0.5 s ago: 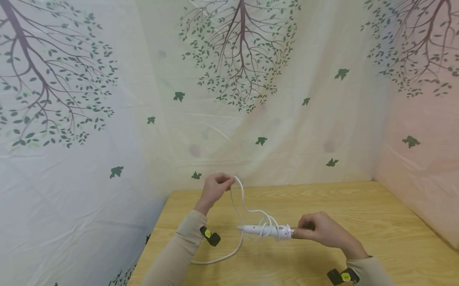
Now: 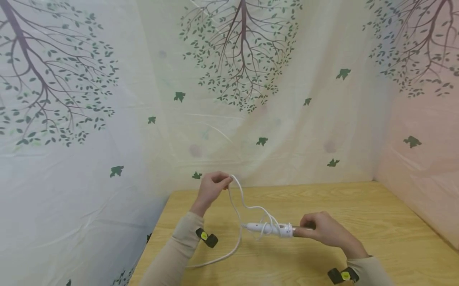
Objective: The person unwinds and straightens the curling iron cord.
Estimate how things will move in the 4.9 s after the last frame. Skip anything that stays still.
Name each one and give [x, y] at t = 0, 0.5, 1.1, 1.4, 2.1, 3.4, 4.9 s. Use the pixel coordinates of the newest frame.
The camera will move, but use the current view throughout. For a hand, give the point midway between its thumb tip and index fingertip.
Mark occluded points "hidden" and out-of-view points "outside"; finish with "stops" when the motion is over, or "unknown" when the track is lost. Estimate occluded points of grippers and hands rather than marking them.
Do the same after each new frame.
white curling iron: [282, 230] [286, 222] [289, 212] [291, 208] [295, 201] stops
white power cord: [235, 205] [233, 206] [231, 209] [230, 211] [234, 218] [246, 231] [245, 221]
left hand: [233, 179] [231, 181] [230, 190] [230, 195] [232, 214] [245, 236] [246, 222]
right hand: [299, 231] [302, 226] [306, 220] [307, 216] [309, 210] stops

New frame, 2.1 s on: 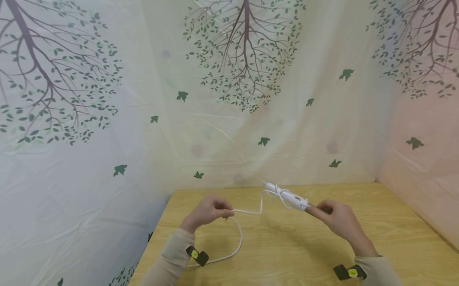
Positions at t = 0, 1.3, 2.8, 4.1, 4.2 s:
white power cord: [237, 218] [248, 231] [247, 221] [243, 226] [243, 226]
left hand: [234, 214] [247, 236] [247, 222] [244, 208] [246, 207]

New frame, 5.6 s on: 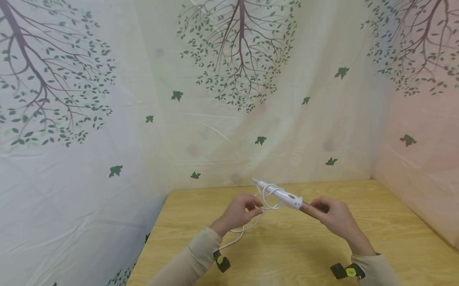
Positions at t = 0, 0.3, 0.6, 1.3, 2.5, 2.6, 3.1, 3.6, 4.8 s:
white curling iron: [290, 200] [290, 200] [290, 201] [289, 202] [286, 206] [286, 209] [284, 215] [285, 224] [289, 226]
white power cord: [252, 223] [253, 223] [253, 223] [255, 219] [251, 220] [250, 220] [242, 220] [241, 219] [243, 215]
left hand: [263, 210] [264, 210] [265, 212] [265, 214] [255, 211] [253, 211] [247, 206] [247, 204] [243, 200]
right hand: [307, 208] [307, 208] [306, 209] [305, 209] [303, 213] [303, 214] [303, 219] [304, 225] [308, 228]

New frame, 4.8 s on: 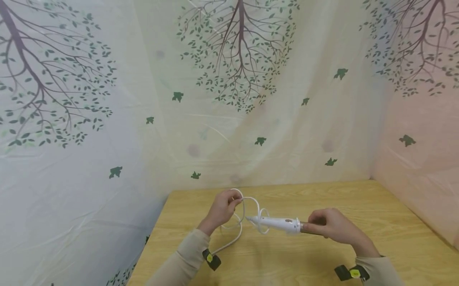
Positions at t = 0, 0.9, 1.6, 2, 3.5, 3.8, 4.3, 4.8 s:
white curling iron: [288, 226] [290, 214] [292, 203] [292, 201] [288, 206] [288, 209] stops
white power cord: [242, 214] [241, 217] [243, 219] [245, 221] [234, 219] [232, 217] [229, 215] [228, 215]
left hand: [243, 200] [240, 212] [243, 223] [244, 228] [231, 223] [228, 221] [224, 216] [223, 217]
right hand: [307, 228] [306, 219] [308, 209] [308, 208] [306, 213] stops

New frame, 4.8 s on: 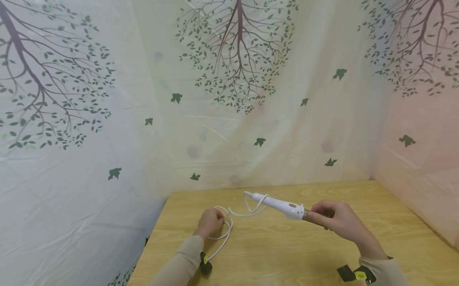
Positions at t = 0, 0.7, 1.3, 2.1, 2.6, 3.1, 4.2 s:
white curling iron: [290, 210] [290, 209] [290, 208] [290, 209] [289, 211] [288, 214] [288, 234]
white power cord: [229, 218] [233, 223] [235, 223] [246, 227] [248, 228] [247, 226] [230, 216]
left hand: [224, 220] [223, 227] [235, 213] [255, 226] [258, 229] [256, 227] [236, 199]
right hand: [309, 215] [308, 215] [309, 214] [309, 216] [308, 216] [307, 219] [308, 235]

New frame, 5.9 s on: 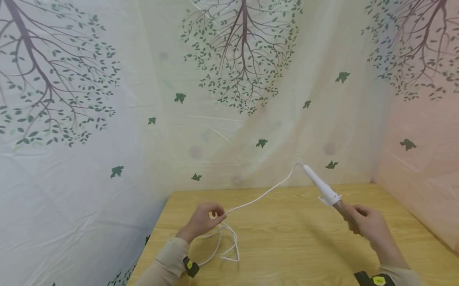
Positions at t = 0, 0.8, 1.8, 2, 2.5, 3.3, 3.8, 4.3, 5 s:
white curling iron: [329, 194] [343, 187] [339, 203] [338, 206] [334, 212] [332, 213] [329, 216] stops
left hand: [226, 216] [223, 222] [216, 223] [217, 223] [217, 221] [218, 217] stops
right hand: [343, 208] [354, 204] [348, 217] [346, 221] [348, 224] [343, 224] [342, 227] stops

